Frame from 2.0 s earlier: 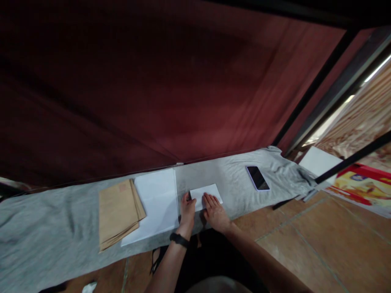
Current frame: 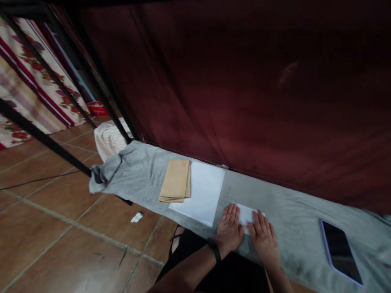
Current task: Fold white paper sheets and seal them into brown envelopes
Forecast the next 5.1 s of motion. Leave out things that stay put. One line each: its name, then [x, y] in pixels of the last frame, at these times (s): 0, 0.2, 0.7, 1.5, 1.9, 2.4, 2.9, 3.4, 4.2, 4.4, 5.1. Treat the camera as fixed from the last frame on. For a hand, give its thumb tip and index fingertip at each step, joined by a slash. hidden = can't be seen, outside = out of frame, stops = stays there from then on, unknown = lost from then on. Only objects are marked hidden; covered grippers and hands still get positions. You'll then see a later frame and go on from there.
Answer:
brown envelope: [175, 179] [175, 179] [175, 179] [175, 179] [175, 179] [172, 178] [187, 183] [212, 198] [225, 213] [228, 216] [240, 238]
left hand: [244, 228]/[240, 209] [242, 232]/[236, 213] [200, 195]/[201, 183] [243, 248]/[238, 224] [187, 188]/[183, 177] [169, 185]/[163, 182] [184, 194]/[182, 190] [219, 221]/[209, 220] [229, 232]/[221, 225] [234, 240]/[228, 238] [229, 256]/[245, 224]
right hand: [253, 231]/[248, 220] [257, 234]/[249, 224] [258, 234]/[249, 222] [252, 229]/[249, 215] [251, 228]/[254, 214] stops

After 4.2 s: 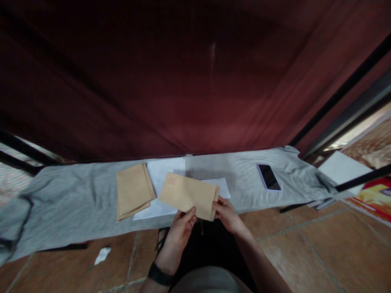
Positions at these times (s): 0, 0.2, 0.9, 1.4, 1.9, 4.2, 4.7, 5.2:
brown envelope: [189, 196] [193, 196] [207, 208] [208, 209] [212, 209] [216, 220] [208, 218] [200, 210]
left hand: [196, 209]/[189, 208] [202, 213]/[198, 215] [203, 228]/[207, 195] [202, 221]/[209, 195] [205, 222]/[211, 196] [200, 231]/[216, 210] [197, 233]/[211, 210] [193, 218]/[208, 201]
right hand: [209, 204]/[206, 200] [211, 202]/[208, 200] [223, 208]/[217, 205] [225, 209]/[221, 206] [243, 205]/[238, 205] unknown

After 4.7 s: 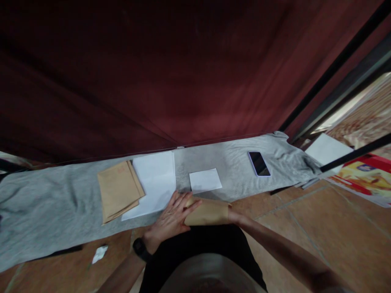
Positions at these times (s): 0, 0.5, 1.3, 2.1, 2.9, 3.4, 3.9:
folded white paper: [205, 181] [205, 181] [205, 178] [218, 187] [222, 190] stops
brown envelope: [199, 211] [190, 204] [178, 196] [178, 197] [191, 194] [194, 193] [197, 192]
left hand: [189, 226]/[201, 203] [184, 212]/[197, 194] [181, 206]/[180, 182] [183, 208]/[182, 183] [192, 205]/[194, 181] [195, 204]/[198, 180] [197, 203]/[201, 179]

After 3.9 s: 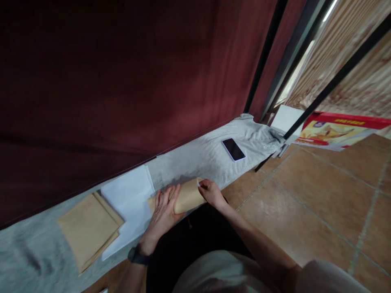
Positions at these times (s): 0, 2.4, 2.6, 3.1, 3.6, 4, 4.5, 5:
brown envelope: [178, 199] [177, 174] [178, 170] [176, 172] [174, 175] stops
left hand: [182, 209]/[179, 186] [180, 181]/[177, 179] [177, 175]/[174, 172] [182, 189]/[171, 178] [175, 196]/[174, 185] [170, 199]/[173, 193] [169, 194]/[172, 193] [177, 163]/[177, 155]
right hand: [199, 188]/[197, 190] [195, 180]/[195, 183] [192, 179]/[195, 181] [187, 182]/[190, 184] [194, 187]/[193, 187] [189, 189]/[182, 185] [187, 188]/[182, 185] [185, 188]/[180, 183]

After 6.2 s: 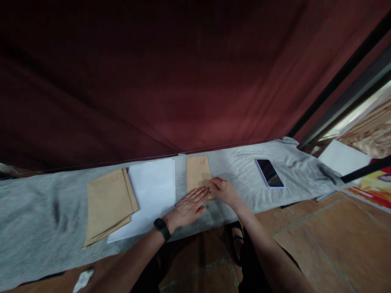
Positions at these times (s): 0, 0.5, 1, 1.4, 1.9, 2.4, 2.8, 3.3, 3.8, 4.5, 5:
left hand: [205, 209]/[210, 194] [209, 223]/[210, 199] [209, 226]/[209, 198] [210, 228]/[210, 201] [206, 227]/[210, 201] [195, 213]/[204, 201] [193, 205]/[197, 200] [191, 197]/[194, 200] [188, 198]/[193, 194] [208, 167]/[210, 160] [209, 185]/[213, 176]
right hand: [213, 185]/[206, 184] [194, 185]/[189, 178] [191, 177]/[186, 169] [195, 198]/[187, 193] [199, 172]/[196, 164] [207, 208]/[201, 197] [207, 200]/[203, 198] [205, 198]/[202, 195] [203, 211]/[202, 193] stops

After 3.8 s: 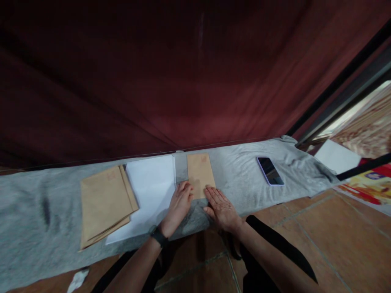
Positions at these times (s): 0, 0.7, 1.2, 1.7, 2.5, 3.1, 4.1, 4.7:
left hand: [190, 196]/[195, 192] [209, 164]/[211, 157] [211, 183]/[215, 174] [208, 205]/[208, 188] [205, 212]/[202, 193] [196, 196]/[189, 180] [201, 199]/[197, 190] [199, 188]/[202, 181]
right hand: [205, 209]/[204, 191] [204, 208]/[206, 190] [204, 208]/[206, 191] [206, 207]/[206, 191] [209, 208]/[209, 190] [204, 206]/[200, 194] [214, 195]/[212, 203] [211, 201]/[209, 202]

